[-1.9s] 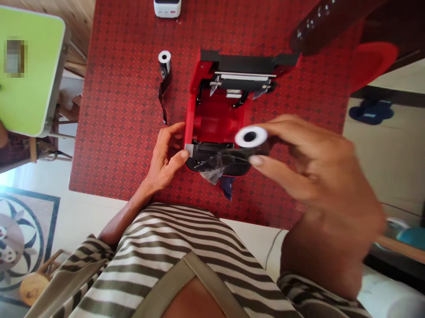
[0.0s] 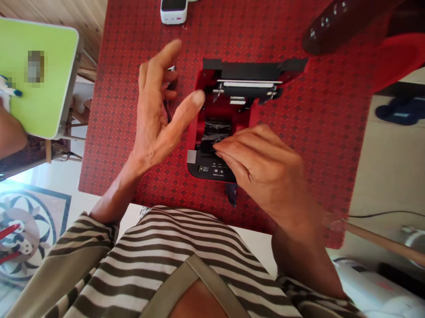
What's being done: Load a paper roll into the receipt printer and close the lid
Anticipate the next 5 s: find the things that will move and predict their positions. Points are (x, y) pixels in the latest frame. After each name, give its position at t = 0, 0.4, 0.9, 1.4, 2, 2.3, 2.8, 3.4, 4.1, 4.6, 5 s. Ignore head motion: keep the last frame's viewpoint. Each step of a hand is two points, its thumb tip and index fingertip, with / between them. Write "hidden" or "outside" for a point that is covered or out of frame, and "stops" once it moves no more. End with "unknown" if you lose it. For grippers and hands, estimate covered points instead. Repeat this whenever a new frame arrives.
red and black receipt printer with hinged lid: (227, 115) (227, 115) (227, 129) (227, 129) (227, 111) stops
left hand: (192, 143)/(181, 44) (223, 74)/(232, 78) (198, 164)/(205, 139) (204, 171)/(197, 139) (200, 165)/(190, 138) (195, 154)/(183, 148) (198, 154)/(181, 148) (201, 162)/(183, 147) (198, 165)/(186, 149) stops
right hand: (218, 148)/(203, 155) (232, 165)/(208, 159) (231, 167)/(211, 157) (234, 160)/(231, 138) (250, 169)/(264, 140) (248, 168)/(265, 143) (244, 173)/(274, 148) (277, 151)/(266, 129) (223, 133)/(210, 132) (214, 123)/(202, 128) (219, 135)/(211, 135)

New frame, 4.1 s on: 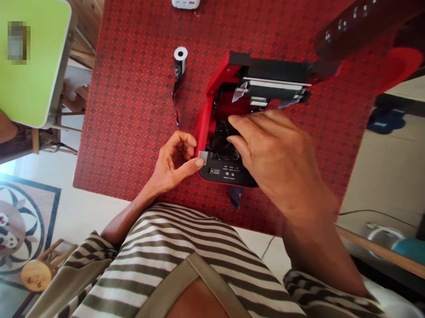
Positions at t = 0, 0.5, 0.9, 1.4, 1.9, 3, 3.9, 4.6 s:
paper roll with crinkled black tail: (224, 134) (222, 130) (232, 138) (348, 129) (275, 127) (284, 127) stops
paper roll with dark blue tail: hidden hidden hidden (259, 169) (259, 169) (345, 164) (229, 133) (224, 128)
left hand: (209, 167)/(193, 148) (209, 168)/(193, 148) (209, 167)/(192, 149) (205, 162)/(191, 148) (205, 159)/(190, 147) (201, 161)/(196, 128) (211, 156)/(219, 150) (219, 143)/(219, 148)
right hand: (232, 134)/(218, 131) (222, 122)/(209, 126) (232, 136)/(223, 135) (264, 141)/(270, 125) (257, 129)/(275, 127) (299, 168)/(316, 140) (231, 135)/(219, 142) (221, 128)/(216, 134)

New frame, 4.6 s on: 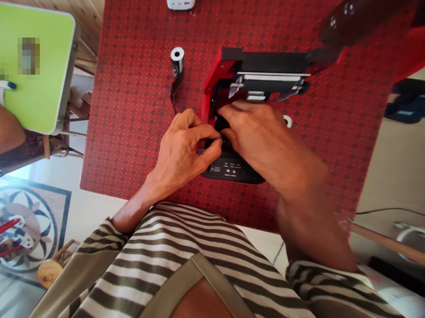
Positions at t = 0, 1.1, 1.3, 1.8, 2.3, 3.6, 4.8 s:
red and black receipt printer with hinged lid: (240, 101) (244, 108) (247, 121) (238, 126) (238, 128) (240, 127) (242, 110)
paper roll with dark blue tail: (224, 125) (239, 132) (242, 140) hidden hidden hidden (223, 125)
left hand: (219, 141)/(219, 146) (257, 69)/(243, 56) (220, 97)/(239, 97) (214, 153)/(223, 141) (222, 194)/(217, 145) (201, 154)/(190, 134) (198, 163)/(194, 136)
right hand: (221, 126)/(217, 132) (249, 160)/(231, 153) (249, 160)/(234, 153) (242, 161)/(244, 148) (233, 172)/(254, 139) (252, 177)/(291, 148) (226, 120)/(209, 121)

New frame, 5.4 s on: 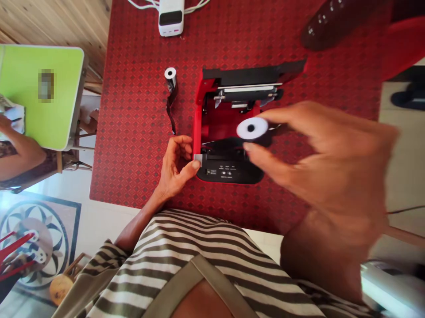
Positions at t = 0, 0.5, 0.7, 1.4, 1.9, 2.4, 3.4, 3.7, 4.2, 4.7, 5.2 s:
red and black receipt printer with hinged lid: (232, 117) (232, 117) (232, 117) (232, 117) (232, 117) (232, 117) (232, 117) (232, 117) (233, 130) (229, 133) (231, 134)
paper roll with crinkled black tail: (276, 124) (276, 124) (276, 124) (291, 122) (243, 142) (222, 133) (217, 139) (222, 136) (230, 146) (229, 148) (227, 150)
paper roll with dark blue tail: (253, 133) (274, 167) (271, 167) (271, 179) stops
left hand: (198, 165)/(191, 143) (196, 164)/(191, 144) (197, 163)/(190, 144) (197, 165)/(190, 144) (198, 164)/(190, 145) (199, 169)/(193, 145) (199, 165)/(192, 146) (185, 147)/(177, 104) (217, 135)/(227, 115) (216, 188)/(205, 149) (216, 194)/(207, 153)
right hand: (248, 139)/(239, 128) (254, 166)/(264, 157) (255, 175)/(262, 155) (274, 126)/(276, 118) (237, 141)/(235, 116) (236, 139)/(221, 139) (221, 149)/(201, 138) (228, 154)/(212, 158) (238, 164)/(227, 165) (233, 169)/(229, 151) (226, 171)/(236, 141)

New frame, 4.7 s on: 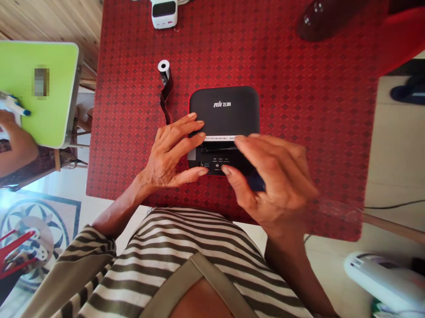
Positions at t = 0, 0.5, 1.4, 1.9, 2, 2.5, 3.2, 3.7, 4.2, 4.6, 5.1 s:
red and black receipt printer with hinged lid: (224, 126) (225, 128) (223, 116) stops
paper roll with crinkled black tail: (221, 141) (220, 143) (220, 143) (220, 143) (220, 143) (220, 143) (220, 143) (214, 131) (214, 127) (216, 126) (405, 53)
left hand: (209, 182)/(200, 144) (210, 187)/(201, 147) (192, 146)/(181, 137) (192, 146)/(181, 137) (191, 143)/(181, 137) (188, 142)/(177, 136) (193, 148)/(181, 138) (194, 151)/(183, 142) stops
right hand: (226, 162)/(221, 143) (220, 165)/(229, 133) (275, 189)/(292, 165) (289, 155)/(301, 131) (292, 147)/(301, 125) (304, 137)/(295, 117) (239, 116)/(219, 124) (216, 123)/(207, 131) (213, 127)/(208, 129) (220, 127)/(211, 130) (389, 70)/(392, 42)

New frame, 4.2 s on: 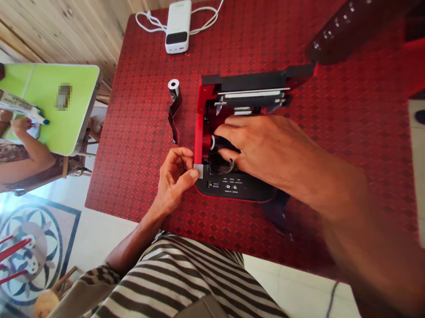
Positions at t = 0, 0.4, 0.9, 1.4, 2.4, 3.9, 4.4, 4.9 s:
paper roll with crinkled black tail: (223, 144) (225, 144) outside (281, 138) (280, 141) stops
paper roll with dark blue tail: (277, 205) (277, 205) (277, 205) (277, 205) hidden (216, 153) (220, 151) (224, 153)
left hand: (201, 167)/(190, 158) (202, 167)/(191, 158) (201, 168)/(191, 157) (200, 167)/(190, 156) (205, 169)/(192, 157) (211, 170)/(192, 160) (208, 170)/(192, 159) (197, 74)/(216, 65)
right hand: (221, 144)/(216, 146) (229, 144)/(220, 148) outside (261, 145)/(272, 133) unknown

